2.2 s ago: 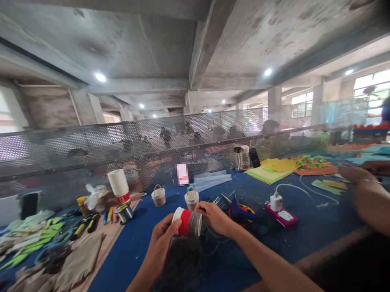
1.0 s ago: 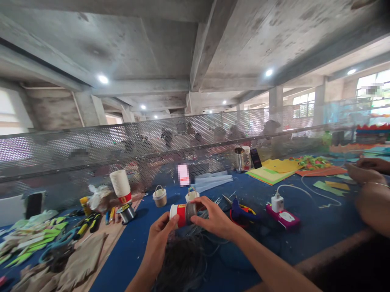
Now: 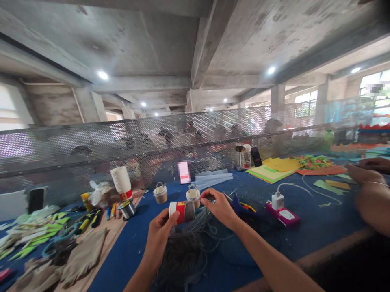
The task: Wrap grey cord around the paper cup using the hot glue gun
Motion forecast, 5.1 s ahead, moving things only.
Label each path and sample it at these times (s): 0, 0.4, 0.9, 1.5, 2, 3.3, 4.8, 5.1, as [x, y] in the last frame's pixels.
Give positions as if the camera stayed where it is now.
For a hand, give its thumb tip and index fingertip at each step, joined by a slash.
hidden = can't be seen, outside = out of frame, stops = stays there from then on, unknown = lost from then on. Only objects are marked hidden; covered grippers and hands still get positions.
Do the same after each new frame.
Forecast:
red and white paper cup partly wrapped in cord: [182, 212] [175, 207] [177, 209] [177, 210] [177, 209] [175, 205] stops
blue hot glue gun: [239, 209] [239, 209] [239, 209] [240, 210] [234, 189] [202, 211] stops
left hand: [167, 213]/[169, 210] [160, 209]/[163, 205] [162, 211]/[164, 206] [163, 212]/[164, 206] [161, 210]/[164, 205] stops
right hand: [193, 201]/[190, 200] [191, 220]/[189, 225] [238, 208]/[234, 206] [236, 215]/[232, 208] [228, 191]/[222, 192] [190, 221]/[195, 224] stops

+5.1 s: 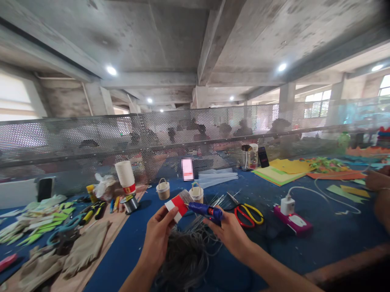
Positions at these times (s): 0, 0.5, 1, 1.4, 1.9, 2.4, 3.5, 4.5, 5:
left hand: [167, 208]/[167, 200] [166, 208]/[166, 199] [167, 209]/[167, 199] [169, 210]/[168, 201] [172, 212]/[170, 203] [174, 213]/[169, 202] [176, 214]/[174, 205] [174, 213]/[171, 205] [171, 211]/[169, 204]

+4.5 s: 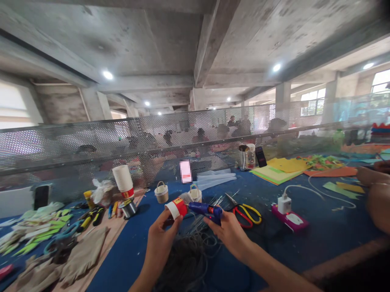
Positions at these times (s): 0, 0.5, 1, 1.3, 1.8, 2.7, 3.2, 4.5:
red and white paper cup partly wrapped in cord: [178, 208] [177, 205] [177, 208] [177, 209] [177, 209] [180, 208] [181, 209] [191, 221]
blue hot glue gun: [207, 212] [206, 213] [205, 215] [202, 219] [199, 226] [240, 212] stops
left hand: [171, 216]/[169, 208] [169, 214]/[167, 207] [165, 213]/[165, 205] [163, 212]/[164, 208] [159, 210]/[159, 208] [162, 212]/[161, 209] [165, 214]/[166, 210] [177, 225]/[181, 216]
right hand: [196, 220]/[198, 221] [195, 222]/[198, 224] [192, 226]/[194, 220] [199, 235]/[193, 215] [205, 230]/[192, 216] [236, 219]/[233, 210] [191, 229]/[190, 215] [183, 204]/[181, 204]

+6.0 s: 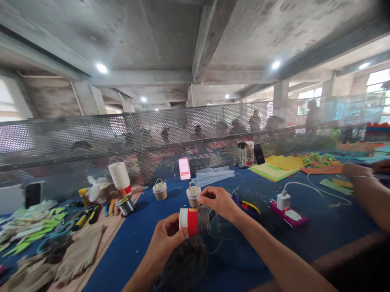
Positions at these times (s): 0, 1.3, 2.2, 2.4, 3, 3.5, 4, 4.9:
red and white paper cup partly wrapped in cord: [194, 221] [185, 211] [188, 221] [191, 225] [194, 232] [192, 229] [187, 217] [187, 217]
left hand: [179, 229]/[182, 220] [169, 212]/[174, 205] [172, 219]/[176, 213] [176, 223]/[179, 221] [179, 229]/[183, 228] [175, 228]/[180, 224] [172, 219]/[176, 213] [172, 218]/[177, 213]
right hand: [188, 200]/[188, 203] [184, 211]/[183, 198] [193, 197]/[191, 204] [195, 191]/[191, 198] [194, 193]/[190, 199] [191, 201]/[189, 207] [196, 190]/[191, 201] [187, 215]/[180, 209]

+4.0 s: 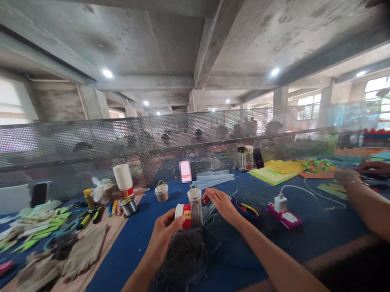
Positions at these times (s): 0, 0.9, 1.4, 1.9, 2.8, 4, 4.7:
red and white paper cup partly wrapped in cord: [188, 216] [188, 216] [179, 208] [178, 210] [181, 209] [176, 203] [175, 203]
blue hot glue gun: [241, 210] [241, 210] [241, 210] [239, 212] [236, 194] hidden [200, 211]
left hand: [174, 217]/[178, 213] [174, 217]/[179, 212] [166, 209]/[168, 205] [165, 209]/[167, 205] [167, 211]/[169, 204] [163, 208]/[165, 203] [163, 207]/[164, 202]
right hand: [196, 191]/[192, 201] [188, 215]/[182, 210] [196, 215]/[191, 216] [228, 207]/[224, 203] [224, 200]/[223, 192] unknown

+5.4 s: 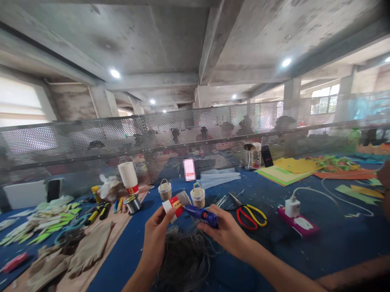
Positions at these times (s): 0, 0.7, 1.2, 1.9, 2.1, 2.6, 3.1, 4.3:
left hand: [163, 209]/[165, 202] [165, 209]/[167, 202] [166, 210]/[167, 204] [170, 213]/[170, 204] [170, 214]/[169, 204] [172, 215]/[170, 203] [168, 211]/[168, 204] [166, 210]/[168, 203]
right hand: [190, 227]/[197, 228] [190, 226]/[196, 228] [190, 225]/[197, 226] [192, 222]/[195, 221] stops

